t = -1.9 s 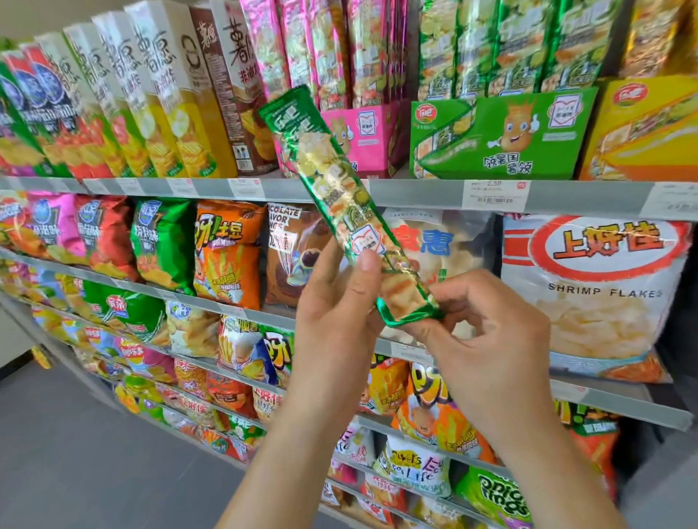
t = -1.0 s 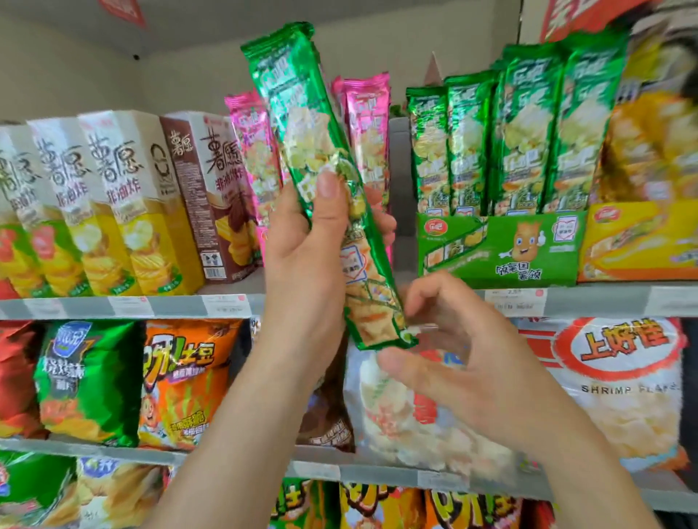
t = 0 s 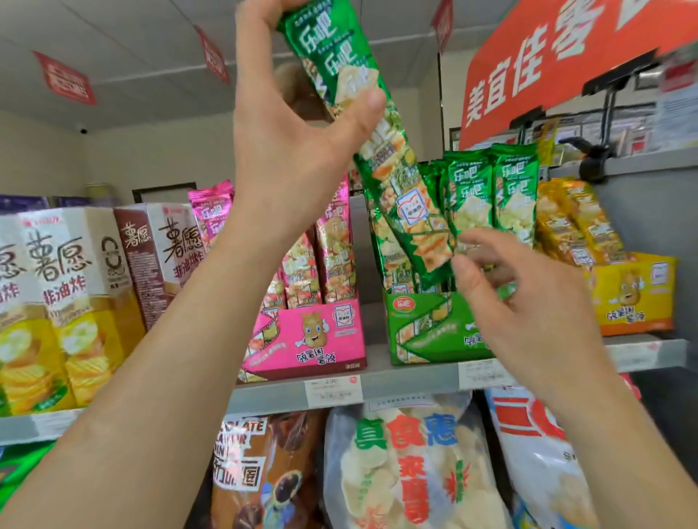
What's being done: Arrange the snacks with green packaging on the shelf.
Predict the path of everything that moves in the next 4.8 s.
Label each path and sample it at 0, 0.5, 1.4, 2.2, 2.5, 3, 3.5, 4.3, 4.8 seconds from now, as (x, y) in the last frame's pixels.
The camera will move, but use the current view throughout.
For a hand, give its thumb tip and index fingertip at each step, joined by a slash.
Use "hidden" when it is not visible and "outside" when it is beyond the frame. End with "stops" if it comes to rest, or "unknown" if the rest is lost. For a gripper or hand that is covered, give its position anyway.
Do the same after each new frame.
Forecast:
long green chip packet: (374, 142) (430, 215) (452, 230) (442, 231) stops
long green chip packet: hidden hidden (421, 240) (406, 129) (341, 142) (360, 293) (405, 383) (507, 459) (430, 432)
left hand: (380, 96)/(316, 33) (444, 192)/(421, 134) (409, 194)/(399, 187) (398, 44)/(390, 21) (284, 28)/outside (301, 165)/(277, 199) (326, 255)/(343, 277) (487, 376)/(409, 335) (420, 380)/(410, 375)
right hand: (459, 254)/(452, 232) (458, 151)/(447, 131) (460, 190)/(444, 163) (455, 182)/(430, 161) (449, 167)/(429, 152) (377, 351)/(380, 284) (457, 428)/(424, 364) (583, 503)/(516, 480) (534, 527)/(468, 484)

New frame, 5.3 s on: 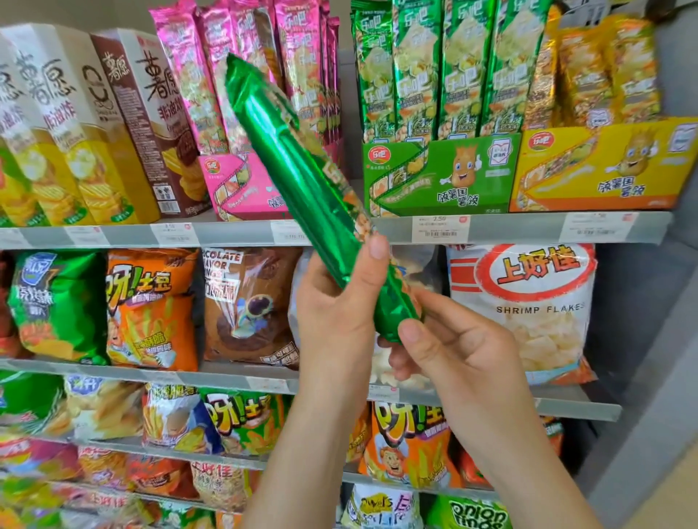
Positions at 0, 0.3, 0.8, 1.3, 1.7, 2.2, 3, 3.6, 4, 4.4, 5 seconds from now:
long green chip packet: (322, 202) (345, 197) (438, 243) (467, 255) (443, 291) (399, 234) outside outside (413, 47) (407, 80) hidden
left hand: (388, 242)/(386, 260) (418, 288)/(416, 284) (456, 340)/(434, 274) (427, 344)/(418, 268) (423, 285)/(401, 211) (370, 114)/(353, 91) outside outside outside (411, 8)/(410, 5) (414, 3)/(405, 1)
right hand: (397, 326)/(387, 297) (404, 336)/(420, 265) (437, 315)/(417, 283) (467, 281)/(437, 251) (438, 315)/(415, 264) (449, 277)/(390, 272) outside outside (431, 9)/outside (425, 1)/outside outside

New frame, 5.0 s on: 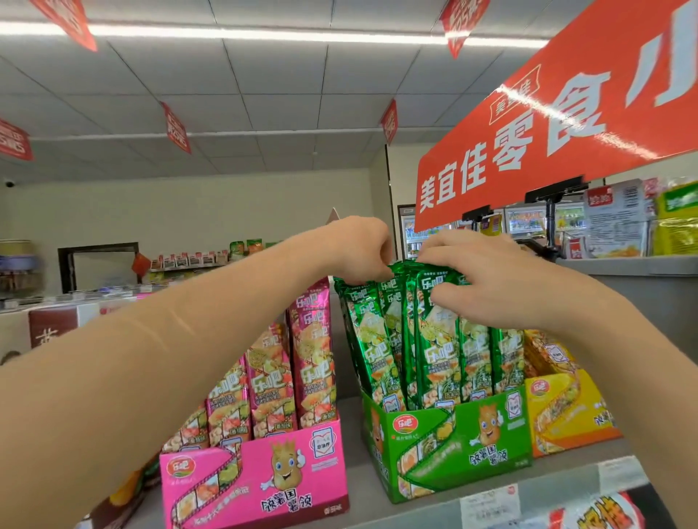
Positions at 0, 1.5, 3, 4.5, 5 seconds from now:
long green chip packet: (393, 316) (286, 223) outside outside outside
left hand: (395, 273)/(381, 267) (192, 83)/(196, 108) (543, 522)/outside outside outside
right hand: (424, 280)/(405, 262) (442, 246)/(409, 228) outside outside outside/(621, 518)

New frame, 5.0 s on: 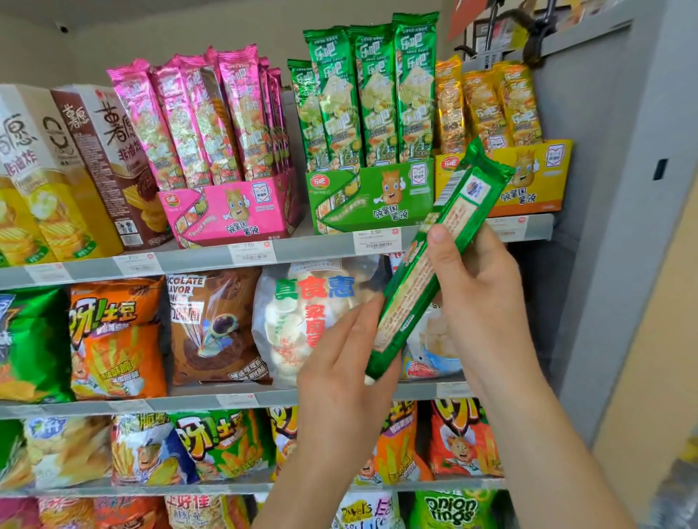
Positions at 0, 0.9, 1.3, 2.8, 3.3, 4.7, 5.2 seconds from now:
long green chip packet: (431, 262) (393, 223) (327, 171) (333, 25) (338, 111) hidden hidden
long green chip packet: hidden hidden hidden hidden hidden outside (188, 59)
left hand: (391, 345)/(373, 292) (385, 253)/(369, 205) (298, 57)/(290, 48) outside (335, 55)/(335, 52) outside (105, 59)/(70, 4)
right hand: (430, 225)/(425, 220) (401, 210)/(401, 154) (307, 156)/(301, 129) (295, 59)/(315, 53) (309, 66)/(324, 38) (304, 33)/(337, 58) (264, 82)/(244, 19)

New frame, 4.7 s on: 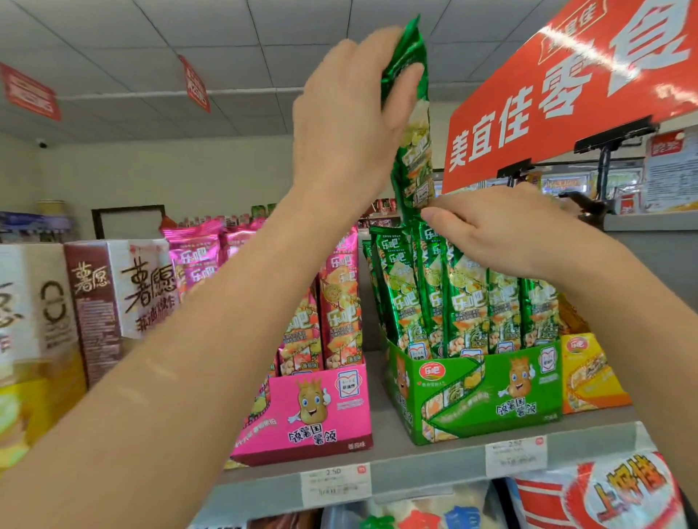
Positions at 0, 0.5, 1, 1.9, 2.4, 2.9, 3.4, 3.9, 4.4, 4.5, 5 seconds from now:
long green chip packet: (412, 142) (326, 243) (211, 330) (218, 446) (296, 425) (388, 446) (421, 497) (386, 432) (387, 362) (393, 344) (376, 147)
left hand: (410, 55)/(402, 43) (260, 267)/(218, 191) outside (186, 356)/(154, 332) (330, 435)/(320, 405) (426, 466)/(421, 446) (384, 452)/(414, 420) (388, 391)/(350, 371) (336, 225)/(346, 252) (350, 210)/(361, 235) (367, 63)/(346, 34)
right hand: (422, 208)/(431, 225) (379, 257)/(373, 195) (299, 360)/(299, 282) (284, 520)/(271, 434) (359, 514)/(357, 459) outside/(440, 512) outside outside/(442, 515) outside/(435, 449) outside/(428, 441) (485, 182)/(460, 168)

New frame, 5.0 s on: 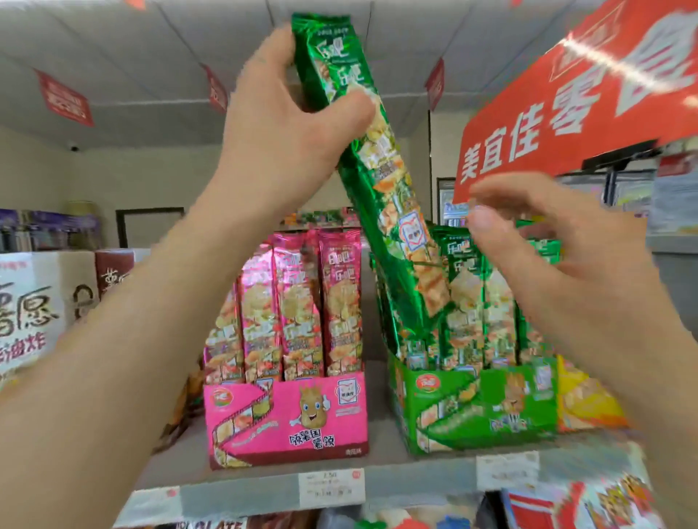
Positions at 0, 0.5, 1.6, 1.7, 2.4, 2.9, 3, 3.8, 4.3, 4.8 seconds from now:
long green chip packet: (376, 175) (360, 115) (417, 239) (417, 238) (395, 167) (420, 277) (425, 292) hidden hidden hidden
long green chip packet: (412, 340) (412, 340) (412, 340) (412, 340) (412, 340) (412, 340) (412, 340) (415, 308) (418, 240) (404, 422)
green cardboard snack display box: (480, 408) (480, 408) (480, 408) (480, 408) (489, 408) (490, 413) (491, 412) (498, 408) stops
left hand: (369, 100)/(350, 76) (351, 47)/(331, 32) (425, 192)/(416, 175) (424, 196)/(413, 180) (383, 96)/(373, 89) (425, 230)/(406, 216) (425, 247)/(410, 239) (410, 245)/(404, 233) (362, 102)/(352, 99) (308, 232)/(284, 291)
right hand: (472, 213)/(453, 196) (405, 251)/(397, 240) (423, 255)/(419, 232) (430, 249)/(422, 231) (453, 246)/(426, 240) (431, 246)/(425, 227) (435, 244)/(422, 220) (441, 223)/(438, 227) (473, 234)/(459, 200) (430, 510)/(401, 385)

